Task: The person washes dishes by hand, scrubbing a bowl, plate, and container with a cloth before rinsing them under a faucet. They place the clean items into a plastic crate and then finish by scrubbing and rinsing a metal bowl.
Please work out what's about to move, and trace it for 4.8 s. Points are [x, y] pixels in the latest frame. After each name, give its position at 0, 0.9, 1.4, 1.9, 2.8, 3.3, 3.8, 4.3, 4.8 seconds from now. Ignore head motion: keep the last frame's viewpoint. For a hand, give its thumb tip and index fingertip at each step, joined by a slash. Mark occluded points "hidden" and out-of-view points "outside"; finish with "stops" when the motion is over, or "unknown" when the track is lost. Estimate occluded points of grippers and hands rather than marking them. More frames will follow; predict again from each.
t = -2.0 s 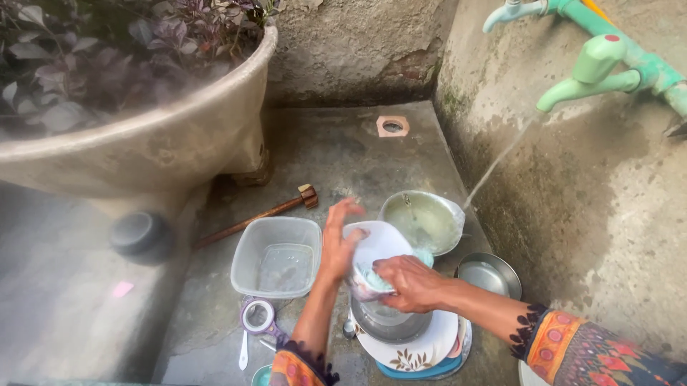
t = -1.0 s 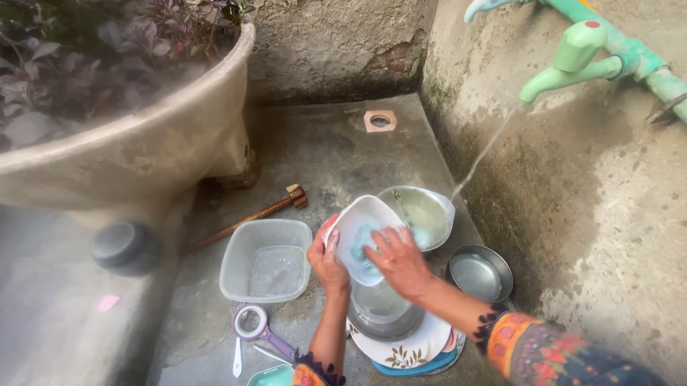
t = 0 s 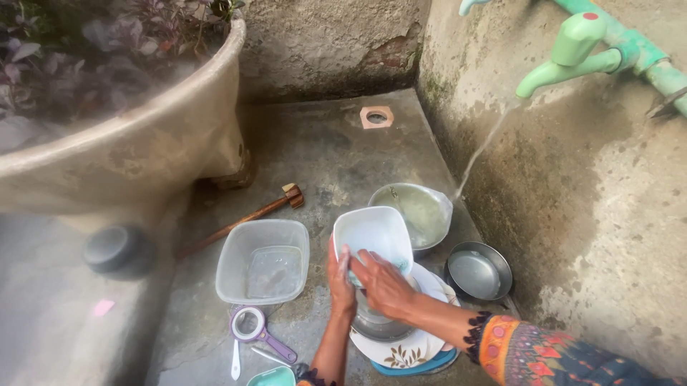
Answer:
white square bowl with pink pattern: [372, 244] [368, 239] [362, 245] [287, 256] [460, 148] [450, 157] [442, 150] [443, 160] [453, 183]
light teal dishcloth: [376, 271] [355, 233] [345, 255] [321, 294] hidden hidden hidden hidden hidden
left hand: [336, 245]/[331, 228] [344, 235]/[338, 222] [330, 242]/[332, 233] [272, 251]/[255, 240] [474, 181]/[468, 167] [463, 194]/[461, 181] [462, 189]/[459, 181] [465, 206]/[461, 207] [456, 204]/[453, 200]
right hand: [377, 284]/[355, 255] [362, 244]/[354, 233] [352, 260]/[336, 244] [324, 295]/[314, 289] [483, 155]/[464, 156] [478, 157]/[457, 158] [478, 176]/[460, 169] [469, 170]/[448, 166] [477, 176]/[457, 177]

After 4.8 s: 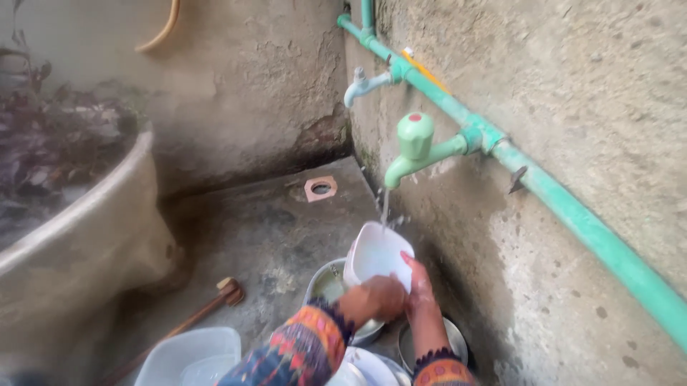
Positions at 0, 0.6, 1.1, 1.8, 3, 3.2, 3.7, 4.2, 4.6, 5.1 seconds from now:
white square bowl with pink pattern: [379, 258] [375, 256] [377, 255] [371, 241] [359, 243] [379, 250] [407, 266] [391, 248] [389, 223] [380, 234]
left hand: [384, 280]/[383, 275] [384, 285]/[381, 284] [371, 234]/[381, 245] [334, 226]/[358, 225] [322, 249]/[355, 235] [351, 237]/[374, 237] [405, 230]/[395, 208] [398, 233]/[397, 238] [409, 248]/[401, 248] [407, 229]/[396, 241]
right hand: [398, 250]/[382, 252] [393, 247]/[378, 249] [367, 222]/[368, 217] [398, 218]/[393, 205] [374, 212]/[369, 222] [383, 224]/[379, 230] [411, 229]/[403, 235] [420, 238]/[415, 231] [432, 234]/[399, 229] [418, 230]/[392, 226]

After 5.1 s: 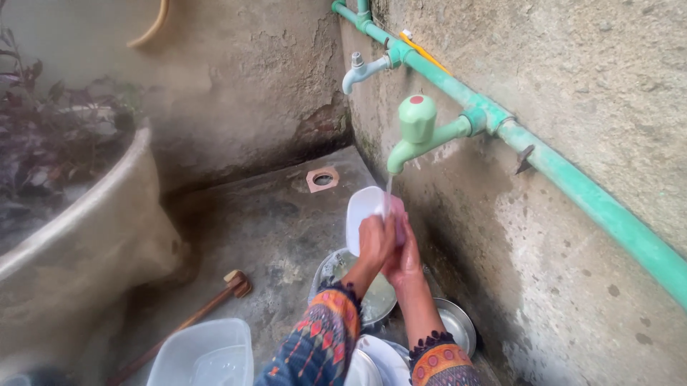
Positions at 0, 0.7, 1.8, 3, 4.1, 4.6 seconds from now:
white square bowl with pink pattern: [375, 221] [391, 224] [363, 247] [388, 235] outside outside
left hand: [401, 215]/[391, 227] [385, 207]/[384, 213] [380, 276]/[384, 272] [393, 265]/[397, 261] outside outside
right hand: [411, 215]/[387, 212] [427, 213]/[393, 217] [393, 228]/[384, 226] [439, 250]/[428, 251] outside outside

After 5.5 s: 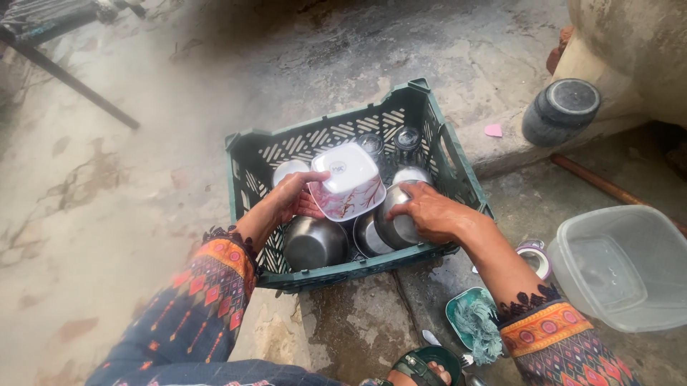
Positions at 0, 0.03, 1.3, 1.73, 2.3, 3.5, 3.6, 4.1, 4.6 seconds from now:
white square bowl with pink pattern: [346, 181] [345, 181] hidden hidden outside stops
large steel bowl: [401, 217] [401, 216] hidden hidden [424, 233] stops
left hand: [326, 172]/[327, 193] [326, 173]/[327, 193] [608, 363]/[605, 322] outside [592, 373]/[584, 358] outside outside outside outside
right hand: [425, 222]/[390, 219] [425, 222]/[391, 219] outside outside outside outside outside outside outside

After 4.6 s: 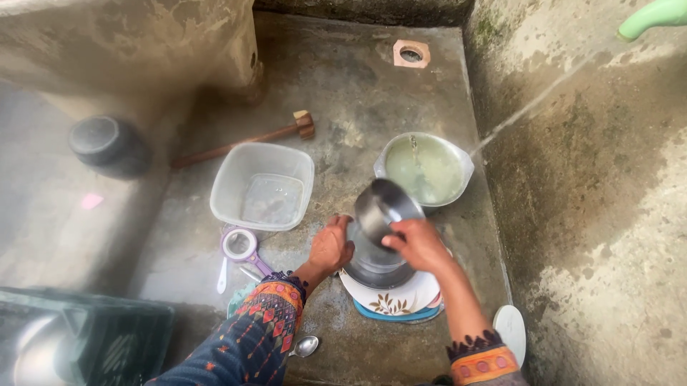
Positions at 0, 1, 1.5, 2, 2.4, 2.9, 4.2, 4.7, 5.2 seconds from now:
light teal dishcloth: [237, 301] [237, 301] [232, 324] [247, 191] [326, 162] [304, 193] [422, 157] [295, 160] [342, 196]
small steel bowl: [389, 213] [376, 233] [370, 252] stops
round clear plastic container: [376, 248] [309, 178] [274, 206] [298, 200] [378, 193] [374, 211] [373, 210] [372, 203] [386, 222]
left hand: [348, 244]/[346, 223] [272, 154]/[283, 164] [245, 181]/[257, 187] [266, 172]/[279, 187] [354, 169]/[352, 186] [361, 177]/[366, 191] [337, 171]/[339, 187] [315, 178]/[327, 184] [330, 191]/[342, 196]
right hand: [388, 245]/[389, 235] [344, 262]/[353, 255] [276, 316]/[250, 318] [341, 177]/[334, 170] [371, 157]/[372, 138] [381, 184]/[366, 162] [408, 152]/[396, 146] [334, 182]/[326, 164] [346, 181]/[339, 168]

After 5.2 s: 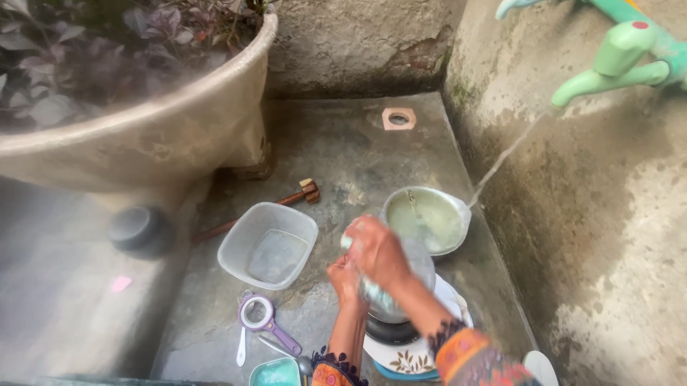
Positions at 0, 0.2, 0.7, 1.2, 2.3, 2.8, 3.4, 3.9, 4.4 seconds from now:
light teal dishcloth: [365, 268] [425, 231] [392, 285] [385, 260] [387, 261] [395, 244] [358, 289] [316, 358] hidden
round clear plastic container: [397, 277] [387, 281] [382, 283] [388, 255] [387, 264] [383, 251] [366, 265] [283, 230] [435, 182]
left hand: [342, 253]/[353, 256] [357, 233]/[354, 261] [395, 230]/[378, 251] [367, 239]/[372, 233] [364, 254]/[372, 229] [365, 243]/[352, 220] [348, 244]/[337, 227] [257, 231]/[244, 228] [421, 176]/[398, 152]
right hand: [357, 243]/[350, 232] [415, 207]/[409, 205] [396, 316]/[388, 294] [398, 289]/[384, 287] [403, 292]/[382, 281] [386, 269]/[377, 252] [367, 277]/[366, 270] [330, 336]/[331, 315] [460, 174]/[440, 164]

